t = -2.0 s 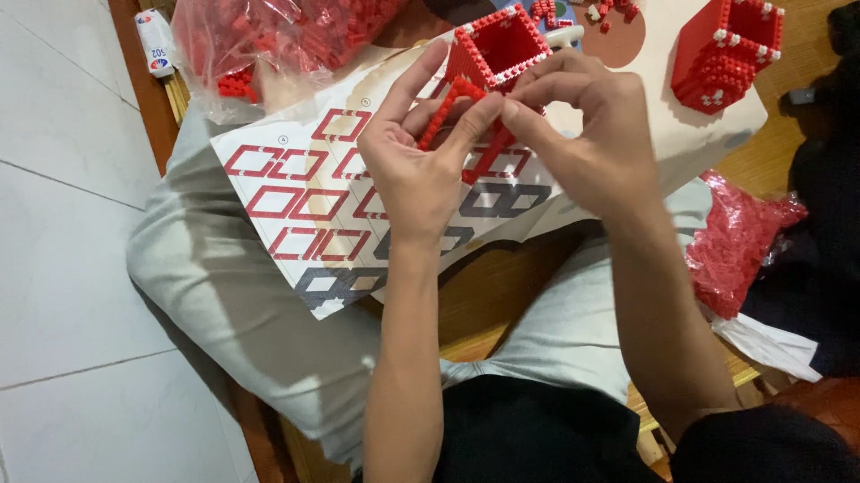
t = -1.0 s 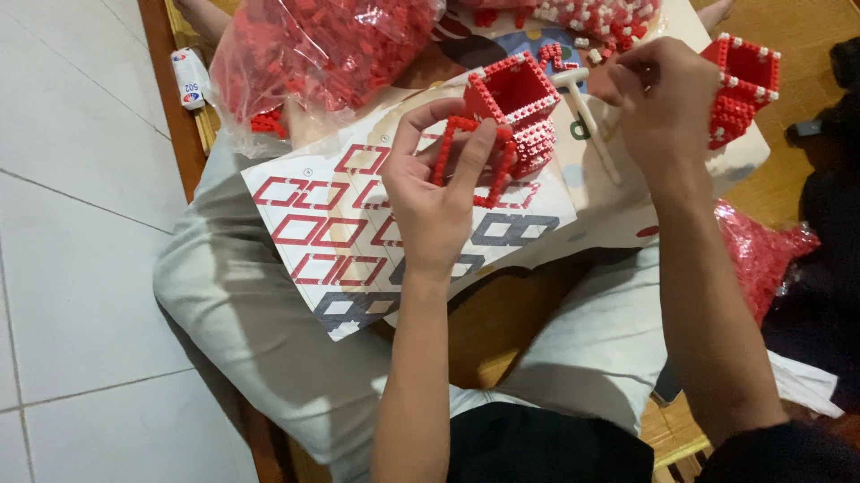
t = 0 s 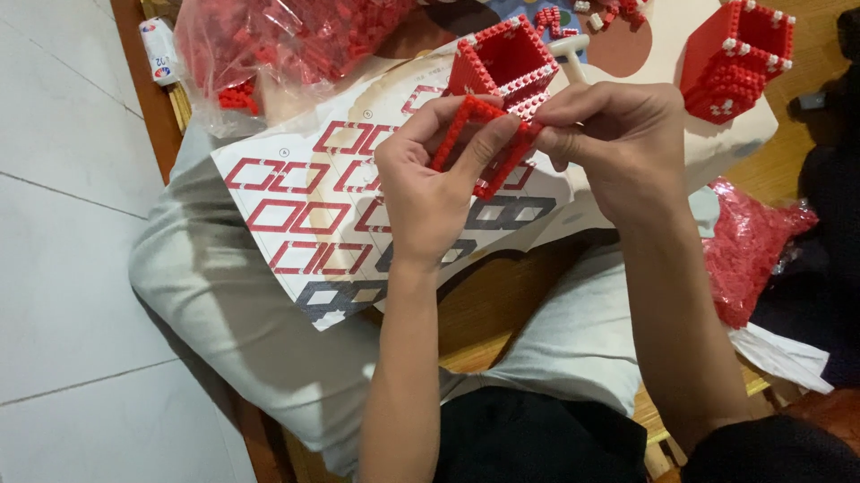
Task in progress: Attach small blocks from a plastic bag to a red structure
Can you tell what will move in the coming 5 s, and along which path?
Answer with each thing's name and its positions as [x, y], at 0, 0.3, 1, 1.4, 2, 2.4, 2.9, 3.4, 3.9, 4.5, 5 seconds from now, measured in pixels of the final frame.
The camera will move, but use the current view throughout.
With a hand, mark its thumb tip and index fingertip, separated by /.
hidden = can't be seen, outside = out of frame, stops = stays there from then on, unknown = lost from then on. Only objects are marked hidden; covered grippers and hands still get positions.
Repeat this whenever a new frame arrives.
red square block frame: [484, 145] [483, 145] [487, 148] [488, 148] [487, 149] [484, 147] [482, 147] [530, 160] [535, 163] stops
left hand: [507, 125]/[495, 107] [507, 130]/[500, 112] [518, 129]/[506, 110] [520, 130]/[508, 113] [520, 131]/[509, 112] [519, 131]/[508, 112] [504, 123]/[494, 111] [526, 138]/[529, 124] stops
right hand: [535, 136]/[544, 120] [533, 142]/[544, 124] [537, 153]/[548, 130] [537, 148]/[550, 135] [535, 150]/[547, 136] [529, 145]/[540, 135] [521, 153]/[521, 137] [554, 130]/[544, 117] stops

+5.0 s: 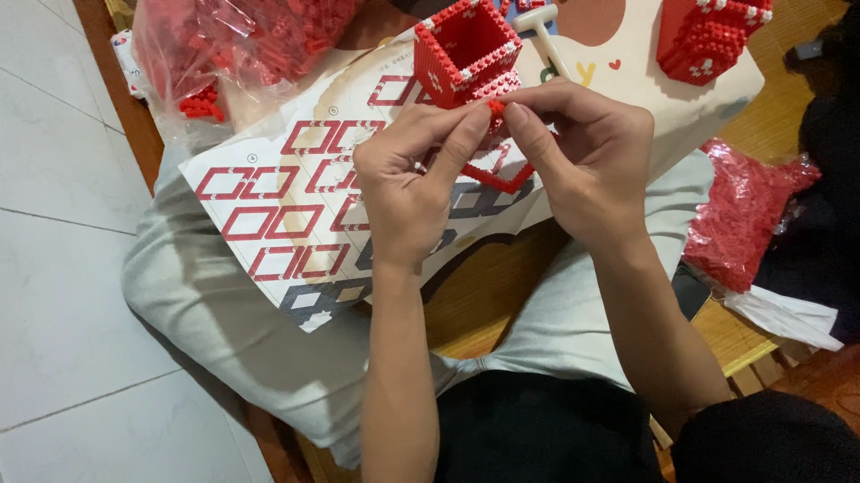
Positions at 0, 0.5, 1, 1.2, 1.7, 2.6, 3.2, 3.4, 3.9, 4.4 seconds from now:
right hand: [508, 111]/[499, 101] [509, 112]/[500, 97] [507, 114]/[500, 101] [508, 115]/[496, 102] [499, 113]/[488, 103] [499, 113]/[483, 108] [504, 117]/[493, 105] [505, 116]/[493, 106] [502, 117]/[491, 110] [504, 117]/[492, 114]

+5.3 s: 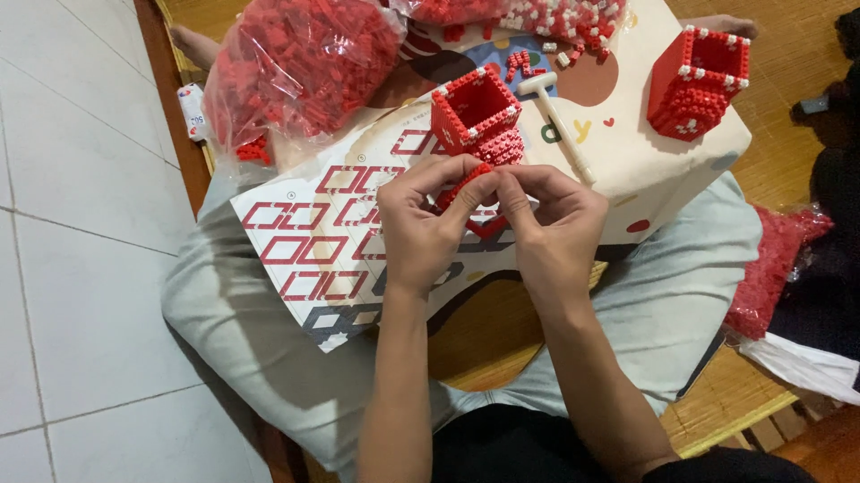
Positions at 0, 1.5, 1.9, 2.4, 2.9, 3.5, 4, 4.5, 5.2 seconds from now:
red square block frame: [481, 201] [478, 95] [484, 66] [477, 81] [480, 91] [478, 96] [478, 83] [474, 89] [470, 88]
red hollow block tower with white flowers: [477, 118] [477, 118] [477, 118] [479, 120] [488, 130] [485, 135] [482, 123] stops
small white mallet: [558, 126] [558, 126] [558, 126] [558, 126] [558, 126] [558, 126] [558, 126] [596, 161] [666, 106]
left hand: [495, 170]/[488, 160] [496, 139]/[469, 19] [502, 119]/[436, 22] [488, 108]/[431, 30] [489, 116]/[430, 43] [484, 114]/[432, 45] [485, 113]/[440, 50] [474, 123]/[438, 54] [473, 124]/[441, 69]
right hand: [496, 171]/[489, 168] [508, 119]/[489, 96] [520, 74]/[531, 65] [523, 87]/[518, 68] [525, 123]/[526, 88] [525, 117]/[518, 91] [565, 133]/[585, 121] [609, 186]/[619, 169] [661, 159]/[650, 180]

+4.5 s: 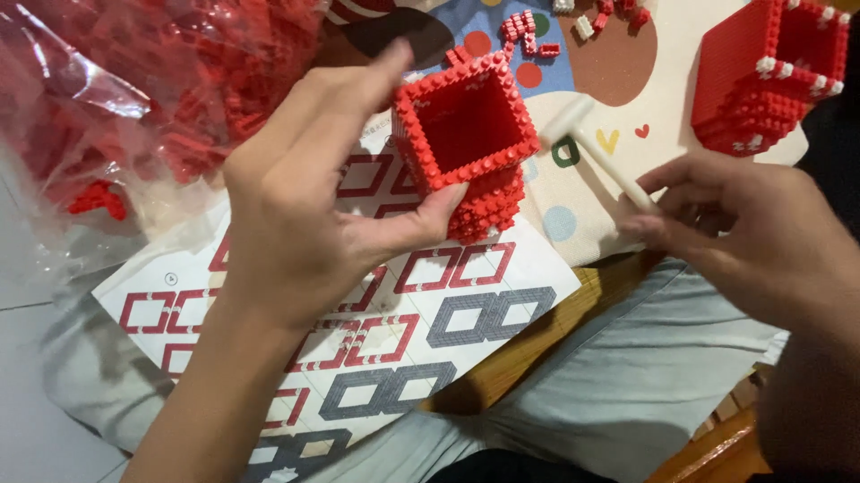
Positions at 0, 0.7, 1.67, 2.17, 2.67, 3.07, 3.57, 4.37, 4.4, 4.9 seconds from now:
red hollow block tower with white flowers: [464, 145] [454, 156] [445, 157] [444, 155] [449, 144] [453, 145] [460, 147] [461, 143] stops
small white mallet: [603, 164] [710, 118] [630, 146] [651, 152] [629, 131] [590, 137] [627, 102] hidden hidden hidden
left hand: [464, 170]/[400, 59] [464, 182]/[408, 90] [469, 180]/[404, 91] [469, 183]/[405, 92] [463, 185]/[403, 75] [464, 184]/[406, 77] [464, 183]/[405, 80] [461, 181]/[405, 79] [461, 180]/[405, 80] [468, 188]/[412, 78]
right hand: [635, 225]/[647, 197] [730, 216]/[703, 236] [791, 256]/[723, 216] [750, 216]/[723, 219] [715, 207]/[685, 198] [750, 224]/[678, 198] [725, 209]/[687, 206] [752, 138]/[702, 166] [719, 138]/[667, 168] [646, 149]/[612, 171]

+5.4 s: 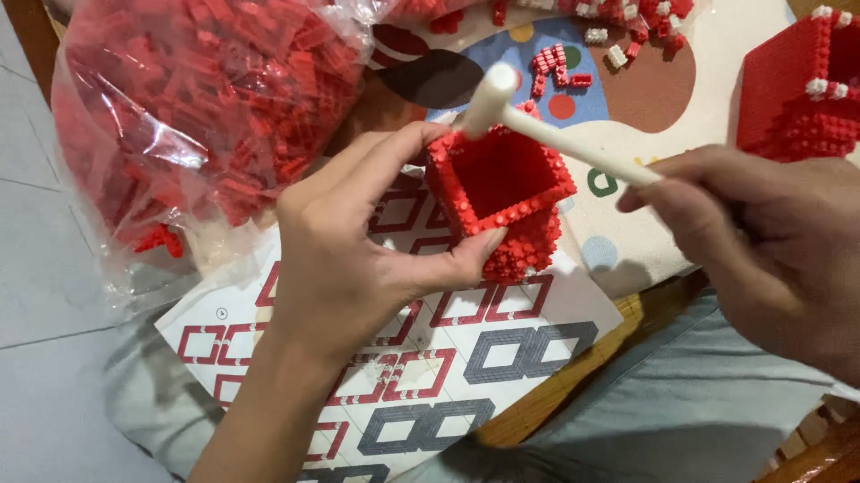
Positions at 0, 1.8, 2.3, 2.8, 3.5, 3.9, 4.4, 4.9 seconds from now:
red square block frame: [503, 170] [512, 157] [505, 161] [506, 162] [511, 160] [508, 151] stops
red hollow block tower with white flowers: [500, 192] [509, 181] [505, 184] [506, 184] [511, 182] [507, 174] stops
small white mallet: [558, 138] hidden [572, 187] [599, 191] [702, 164] [640, 187] hidden hidden
left hand: [499, 230]/[442, 125] [503, 235]/[451, 136] [496, 238]/[438, 139] [499, 260]/[434, 128] [490, 256]/[440, 137] [490, 252]/[441, 139] stops
right hand: [732, 213]/[684, 191] [704, 244]/[680, 243] [735, 237]/[703, 238] [797, 373]/[697, 238] [707, 266]/[677, 269] [744, 257]/[717, 263] [787, 244]/[747, 259] [811, 251]/[785, 243]

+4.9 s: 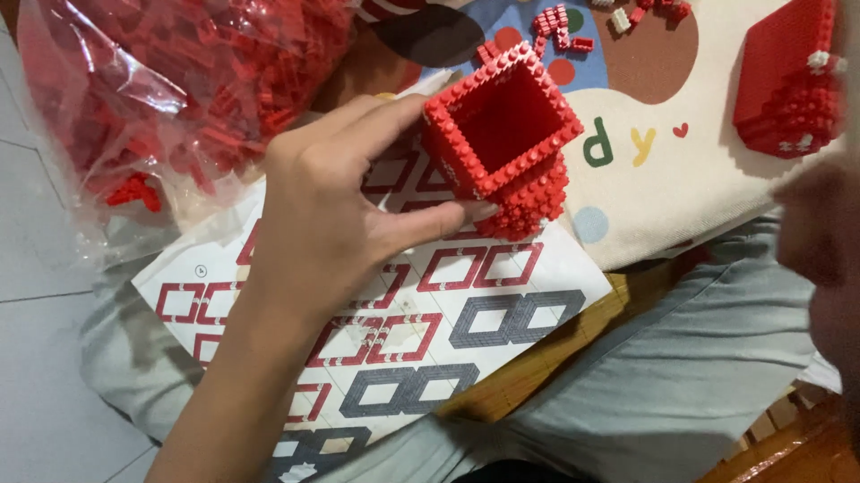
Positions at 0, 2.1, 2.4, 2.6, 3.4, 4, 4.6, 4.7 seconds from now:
red square block frame: [503, 117] [528, 90] stops
red hollow block tower with white flowers: [500, 142] [518, 129] stops
left hand: [481, 209]/[439, 96] [111, 376]/[160, 361] [146, 348]/[190, 346] [146, 343]/[200, 348] [187, 309]/[225, 339] [199, 296]/[224, 312] stops

